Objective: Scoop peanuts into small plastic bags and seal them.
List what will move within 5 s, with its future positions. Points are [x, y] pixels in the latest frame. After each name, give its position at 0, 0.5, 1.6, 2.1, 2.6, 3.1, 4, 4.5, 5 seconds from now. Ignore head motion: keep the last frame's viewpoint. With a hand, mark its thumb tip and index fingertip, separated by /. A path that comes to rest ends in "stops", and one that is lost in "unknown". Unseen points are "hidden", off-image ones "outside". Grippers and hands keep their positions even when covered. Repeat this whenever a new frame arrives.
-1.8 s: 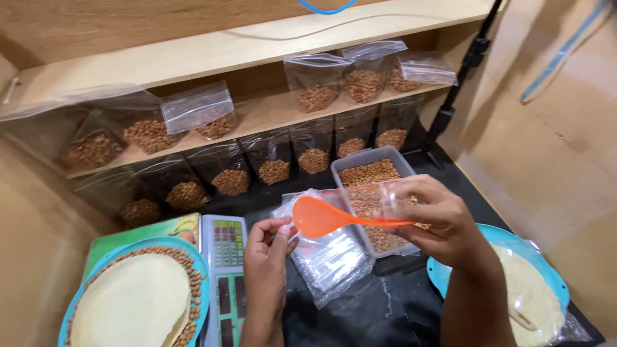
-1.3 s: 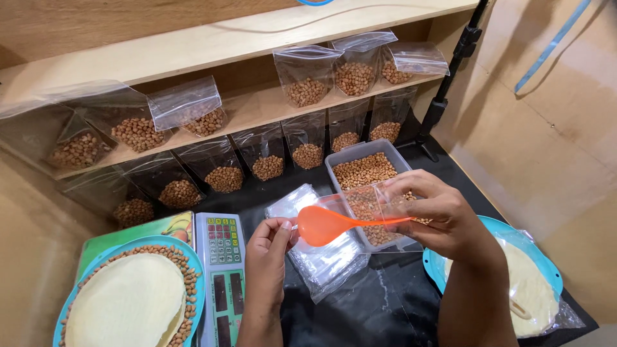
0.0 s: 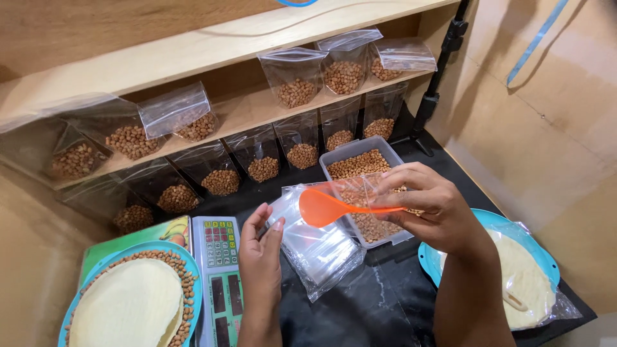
orange plastic spoon: [339, 207] [346, 199] [364, 221] [298, 256] [263, 271] [234, 262] [253, 246] stops
small clear zip bag: [347, 200] [349, 194] [377, 223] [305, 258] [274, 271] [242, 261] [257, 244] stops
left hand: [277, 225]/[266, 206] [325, 265]/[269, 222] [358, 307]/[304, 224] [305, 323]/[223, 265] outside/[156, 299] [174, 322]/[162, 304] [186, 290]/[182, 280] [189, 288]/[186, 281] [188, 292]/[184, 285]
right hand: [386, 219]/[381, 203] [396, 211]/[395, 192] [415, 230]/[409, 212] [357, 260]/[352, 242] [322, 261]/[315, 248] [291, 251]/[284, 239] [305, 241]/[298, 228] [308, 244]/[299, 234] [306, 246]/[297, 235]

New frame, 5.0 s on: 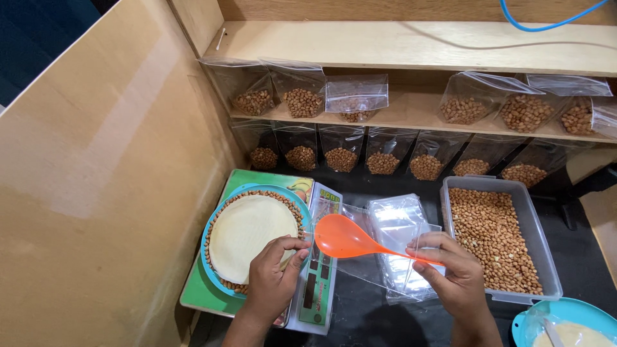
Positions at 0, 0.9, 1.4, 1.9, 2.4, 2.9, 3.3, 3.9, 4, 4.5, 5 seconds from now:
orange plastic spoon: [362, 243] [369, 249] [475, 263] [602, 336] [589, 330] [569, 345] [606, 333] [508, 272] [508, 271] [475, 296] [423, 270]
small clear zip bag: [372, 247] [379, 255] [487, 273] [591, 329] [562, 297] [477, 276] [417, 261] [369, 233] [370, 234] [388, 242] [408, 264]
left hand: [306, 252]/[304, 245] [312, 256]/[308, 253] [413, 306]/[406, 247] outside outside [494, 333]/[497, 260] [448, 305]/[410, 233] [404, 280]/[352, 215] [406, 278]/[356, 215] [414, 278]/[388, 215] [439, 310]/[430, 237]
right hand: [413, 265]/[410, 252] [422, 274]/[421, 260] [532, 316]/[542, 305] outside outside outside outside outside/[562, 344] outside/[578, 343] outside/[541, 339] [451, 300]/[445, 280]

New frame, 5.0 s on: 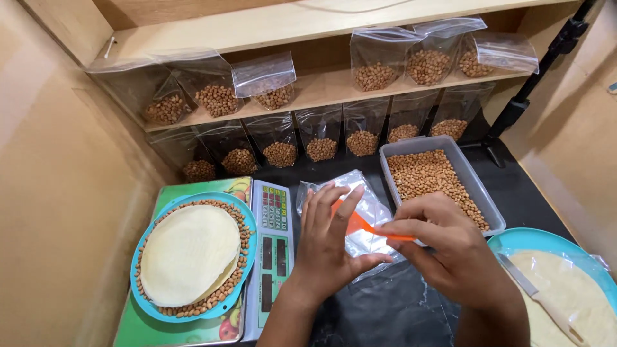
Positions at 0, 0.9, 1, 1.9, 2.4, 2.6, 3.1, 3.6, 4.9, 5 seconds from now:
orange plastic spoon: [362, 225] [361, 222] [367, 210] [386, 200] [381, 209] [383, 206] [380, 209] [381, 227] [451, 190] [448, 203]
small clear zip bag: [347, 224] [356, 223] [367, 221] [403, 212] [393, 211] [392, 209] [398, 205] [382, 221] [320, 217] [321, 217]
left hand: [390, 264]/[359, 189] [405, 285]/[388, 204] [403, 284]/[367, 198] [327, 206]/[333, 189] [325, 203]/[332, 201] [321, 202]/[326, 205] [327, 205]/[330, 208] [411, 274]/[367, 189] [357, 242]/[301, 173] [355, 244]/[302, 174]
right hand: [394, 246]/[382, 227] [395, 235]/[386, 222] [402, 225]/[393, 210] [450, 219]/[447, 201] [442, 232]/[434, 210] [446, 227]/[439, 208] [444, 231]/[434, 208] [401, 240]/[394, 223] [509, 195]/[507, 186] [496, 193]/[498, 182]

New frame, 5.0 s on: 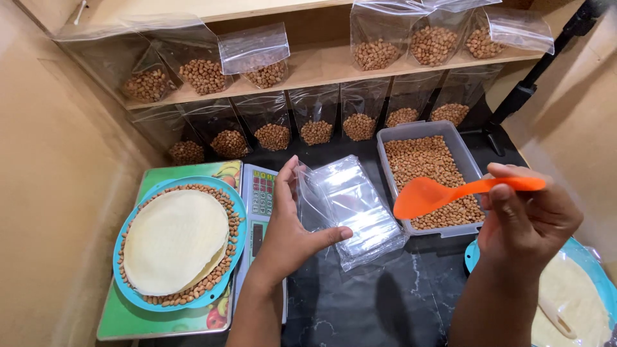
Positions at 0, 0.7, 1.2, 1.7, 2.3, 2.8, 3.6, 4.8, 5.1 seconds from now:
orange plastic spoon: [448, 195] [443, 191] [444, 191] [467, 179] [501, 189] [578, 196] [453, 158] [276, 176] [470, 148]
left hand: [349, 235]/[294, 159] [348, 234]/[295, 168] [347, 236]/[286, 169] [353, 231]/[272, 159] [464, 278]/[445, 208] [498, 272]/[476, 195] [324, 255]/[290, 211] [254, 274]/[169, 230] [352, 242]/[279, 176]
right hand: [500, 185]/[503, 173] [486, 189]/[490, 176] [485, 188]/[488, 176] [532, 193]/[515, 183] [535, 251]/[519, 240] [608, 268]/[589, 250] [495, 248]/[474, 225] [342, 232]/[320, 216] [461, 234]/[467, 206]

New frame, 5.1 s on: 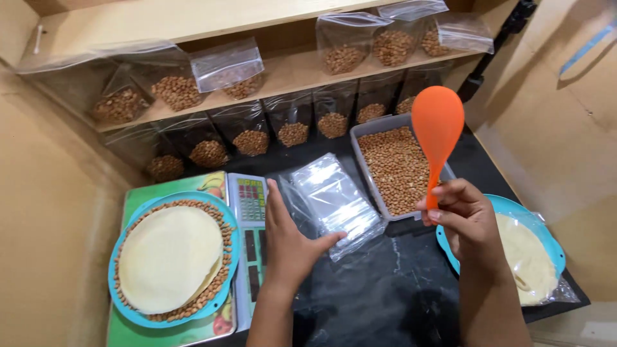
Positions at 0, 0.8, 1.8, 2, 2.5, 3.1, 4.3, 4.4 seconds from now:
orange plastic spoon: [437, 140] [429, 141] [439, 149] [452, 143] [459, 138] [439, 164] [422, 169] [422, 169]
small clear zip bag: [297, 202] [297, 202] [297, 202] [297, 202] [384, 180] [368, 171] [377, 180] [376, 181]
left hand: [342, 236]/[267, 183] [374, 232]/[331, 166] [366, 253]/[347, 186] [364, 249]/[344, 189] [406, 210]/[379, 145] [389, 202]/[360, 139] [392, 217]/[372, 141] [392, 218]/[371, 143]
right hand: [436, 217]/[439, 192] [451, 160]/[446, 163] [463, 168]/[456, 170] [476, 165]/[469, 165] [480, 157]/[479, 151] [453, 176]/[456, 176] [444, 183]/[443, 178] [444, 183]/[443, 178]

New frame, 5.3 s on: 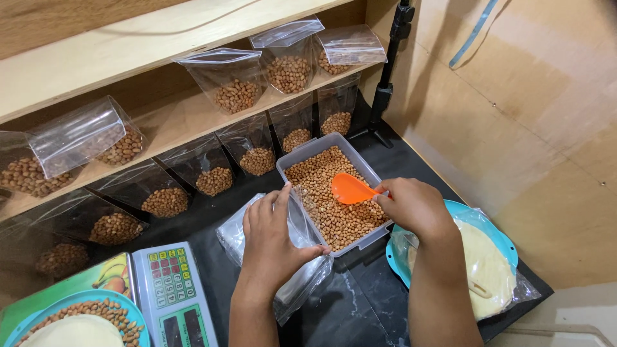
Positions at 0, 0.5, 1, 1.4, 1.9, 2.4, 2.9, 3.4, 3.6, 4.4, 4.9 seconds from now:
orange plastic spoon: [355, 190] [348, 204] [351, 190] [341, 193] [345, 189] [358, 187] [333, 211] [348, 184] [359, 185] [342, 194] [359, 175]
small clear zip bag: [305, 220] [308, 226] [314, 234] [316, 236] [304, 227] [296, 219] stops
left hand: [330, 258]/[288, 181] [330, 269]/[295, 186] [324, 277]/[300, 194] [324, 282]/[307, 209] [320, 264]/[292, 193] [317, 251]/[281, 185] [318, 246]/[278, 181] stops
right hand: [381, 201]/[378, 194] [375, 208]/[372, 203] [379, 199]/[375, 192] [370, 199]/[366, 194] [373, 197]/[371, 192] [381, 196]/[382, 190] [357, 211]/[359, 206] [368, 193]/[370, 189] [381, 193]/[383, 189] [369, 197]/[368, 195] [380, 184]/[384, 182]

